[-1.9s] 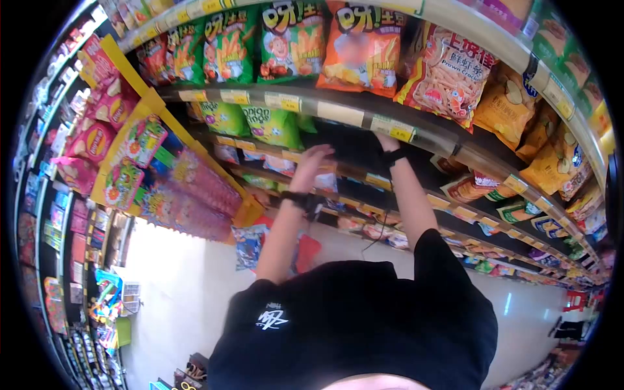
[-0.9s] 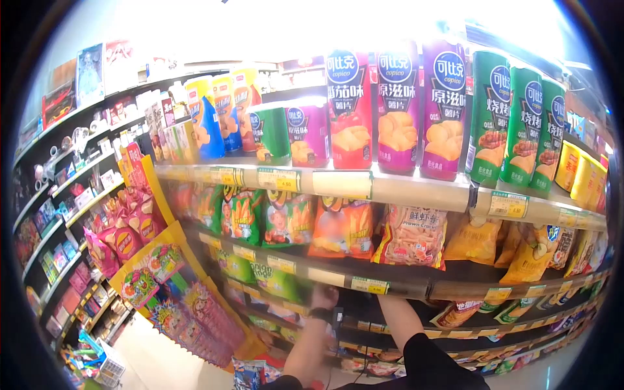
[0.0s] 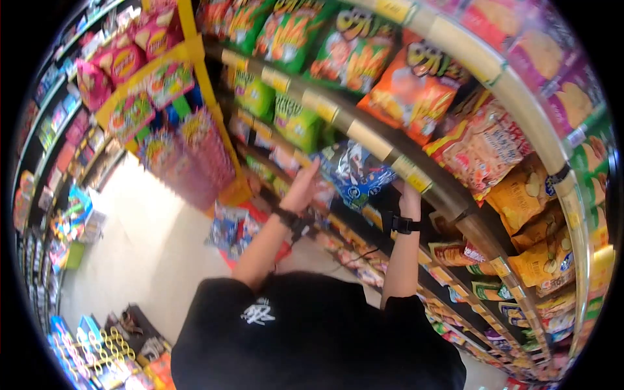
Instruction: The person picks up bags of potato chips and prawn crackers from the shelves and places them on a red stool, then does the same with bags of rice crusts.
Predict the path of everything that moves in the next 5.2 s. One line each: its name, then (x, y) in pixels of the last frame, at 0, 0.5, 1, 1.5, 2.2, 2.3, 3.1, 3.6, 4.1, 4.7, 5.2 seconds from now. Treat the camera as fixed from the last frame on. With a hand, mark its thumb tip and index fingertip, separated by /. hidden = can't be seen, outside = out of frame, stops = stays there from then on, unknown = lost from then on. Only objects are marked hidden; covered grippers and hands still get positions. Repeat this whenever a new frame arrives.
blue snack bag: (356, 173) (323, 215) (255, 236) (237, 233) stops
blue snack bag: hidden (399, 171) (399, 171) (399, 171) (399, 171) (399, 171) (391, 193) (376, 205) (332, 202) (231, 228) (229, 231)
left hand: (317, 160)/(327, 163) (270, 204)/(282, 202) (213, 242)/(222, 240) (208, 241)/(214, 242) (213, 247)/(215, 249) (214, 247)/(217, 251) (324, 198)/(328, 196) (340, 196)/(341, 195) (283, 197)/(288, 195) (195, 236)/(201, 233) (201, 239)/(204, 237)
right hand: (403, 168)/(407, 162) (372, 216)/(369, 213) (293, 216)/(291, 218) (258, 215)/(261, 215) (311, 202)/(310, 201) (349, 194)/(348, 191) (417, 194)/(425, 187) (422, 207)/(417, 203) (376, 207)/(376, 208) (268, 219)/(270, 220) (254, 212)/(255, 214)

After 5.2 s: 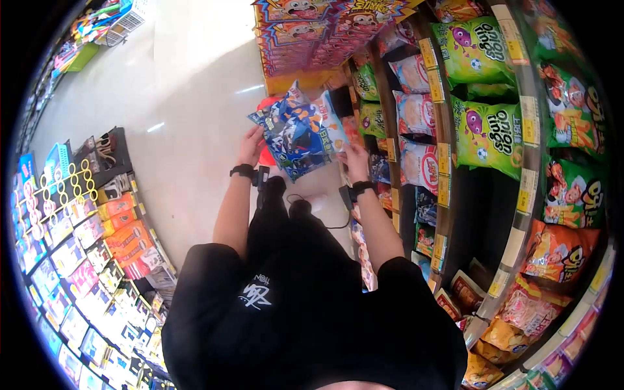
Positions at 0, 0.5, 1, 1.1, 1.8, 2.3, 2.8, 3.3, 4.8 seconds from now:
blue snack bag: (305, 140) (305, 140) (305, 140) (305, 140) (305, 140) (305, 140) (305, 140) (305, 140) (464, 253)
blue snack bag: (300, 136) (304, 133) (362, 155) (391, 177) (474, 198) (483, 197) (495, 197) stops
left hand: (261, 125)/(264, 122) (265, 114)/(267, 113) (309, 125)/(314, 122) (346, 138)/(350, 136) (483, 194)/(479, 191) (488, 177)/(489, 176) (451, 192)/(452, 197) (270, 137)/(271, 138) (463, 239)/(459, 237)
right hand: (346, 141)/(343, 143) (354, 141)/(352, 143) (416, 194)/(411, 192) (437, 219)/(433, 217) (496, 239)/(503, 240) (502, 226)/(506, 227) (482, 233)/(484, 230) (348, 147)/(350, 145) (483, 282)/(485, 281)

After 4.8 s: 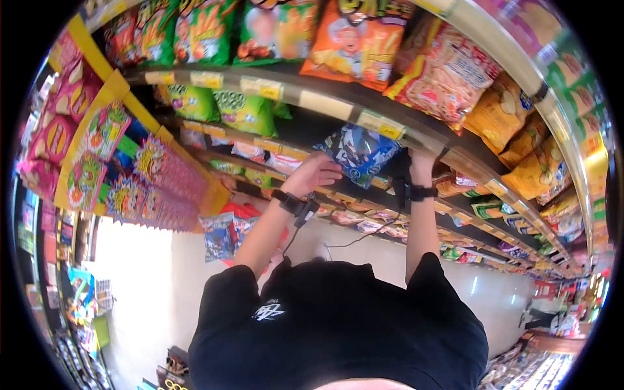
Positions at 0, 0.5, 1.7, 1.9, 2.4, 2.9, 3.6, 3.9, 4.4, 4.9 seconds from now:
blue snack bag: (359, 153) hidden (367, 120) stops
blue snack bag: (244, 234) (244, 234) (244, 234) (244, 234) (248, 241) (273, 234) (322, 133) (316, 120) (311, 118) (311, 118)
left hand: (329, 156)/(332, 156) (362, 121)/(371, 125) (240, 233)/(250, 229) (222, 264)/(227, 261) (235, 260)/(237, 260) (252, 258)/(252, 257) (291, 136)/(289, 136) (289, 126)/(283, 119) (283, 152)/(284, 146) (201, 264)/(204, 263)
right hand: (417, 133)/(420, 130) (417, 122)/(421, 117) (342, 182)/(349, 170) (292, 211)/(291, 203) (260, 218)/(264, 218) (295, 209)/(296, 207) (379, 105)/(385, 96) (373, 99)/(378, 89) (369, 112)/(373, 104) (262, 211)/(263, 211)

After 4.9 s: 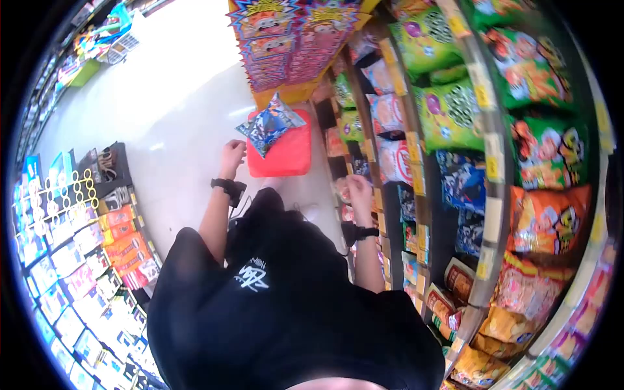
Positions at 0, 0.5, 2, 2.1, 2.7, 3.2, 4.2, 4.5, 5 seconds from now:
blue snack bag: (269, 125) (270, 125) (449, 248) (449, 246) (451, 239) (455, 244) stops
left hand: (245, 140)/(247, 140) (243, 126)/(237, 125) (441, 243)/(446, 230) (443, 242)/(447, 227) (446, 238)/(452, 214) (380, 204)/(382, 198) (256, 220)/(259, 210) (229, 257)/(233, 242) (261, 272)/(264, 262)
right hand: (350, 177)/(349, 175) (289, 120)/(292, 122) (480, 277)/(484, 278) (481, 274)/(485, 275) (473, 260)/(478, 264) (425, 279)/(427, 277) (372, 336)/(371, 332) (377, 345)/(377, 341) (372, 347)/(371, 344)

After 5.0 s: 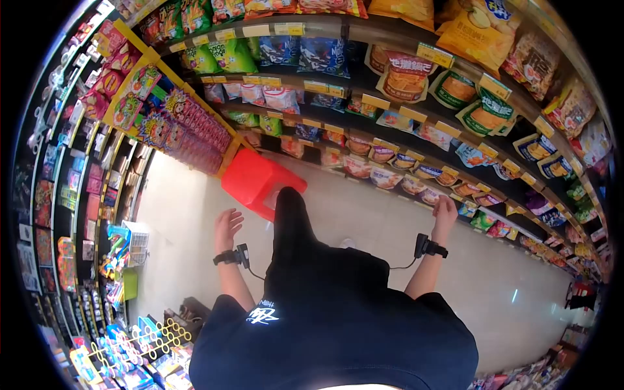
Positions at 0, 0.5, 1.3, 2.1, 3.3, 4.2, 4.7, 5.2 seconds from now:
red and tan rice crust pouch: (406, 76) (406, 76) (406, 76) (406, 76) (385, 122) (275, 191) (270, 197) (266, 197)
left hand: (229, 209)/(236, 207) (253, 209)/(259, 207) (263, 205)/(269, 204) (299, 172)/(301, 171) (351, 144)/(353, 147) (266, 207)/(265, 207) (267, 216)/(264, 214) (300, 214)/(302, 214)
right hand: (443, 195)/(439, 195) (448, 215)/(446, 212) (448, 228)/(446, 226) (443, 182)/(441, 181) (416, 99)/(418, 104) (278, 171)/(280, 172) (271, 180)/(273, 180) (328, 121)/(327, 119)

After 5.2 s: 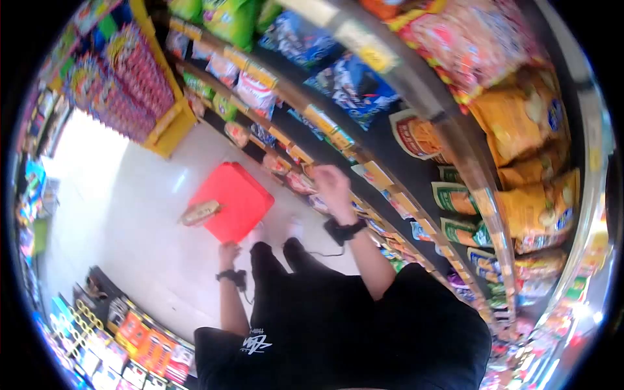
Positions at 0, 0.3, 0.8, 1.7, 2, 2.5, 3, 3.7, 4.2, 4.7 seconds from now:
red and tan rice crust pouch: (419, 136) (419, 136) (418, 150) (415, 181) (385, 198) (255, 232) (222, 230) (221, 228) (221, 228) hidden
left hand: (234, 240)/(235, 238) (322, 194)/(326, 185) (417, 122)/(413, 118) (383, 167)/(382, 167) (334, 203)/(336, 205) (236, 250)/(234, 244) (205, 239)/(205, 236) (226, 257)/(227, 257) (349, 218)/(352, 210) (426, 146)/(427, 141)
right hand: (317, 174)/(316, 169) (442, 173)/(445, 168) (438, 155)/(441, 152) (456, 185)/(453, 185) (436, 202)/(432, 206) (278, 212)/(277, 210) (234, 220)/(233, 218) (276, 203)/(274, 197) (434, 172)/(435, 166) (434, 187)/(436, 182)

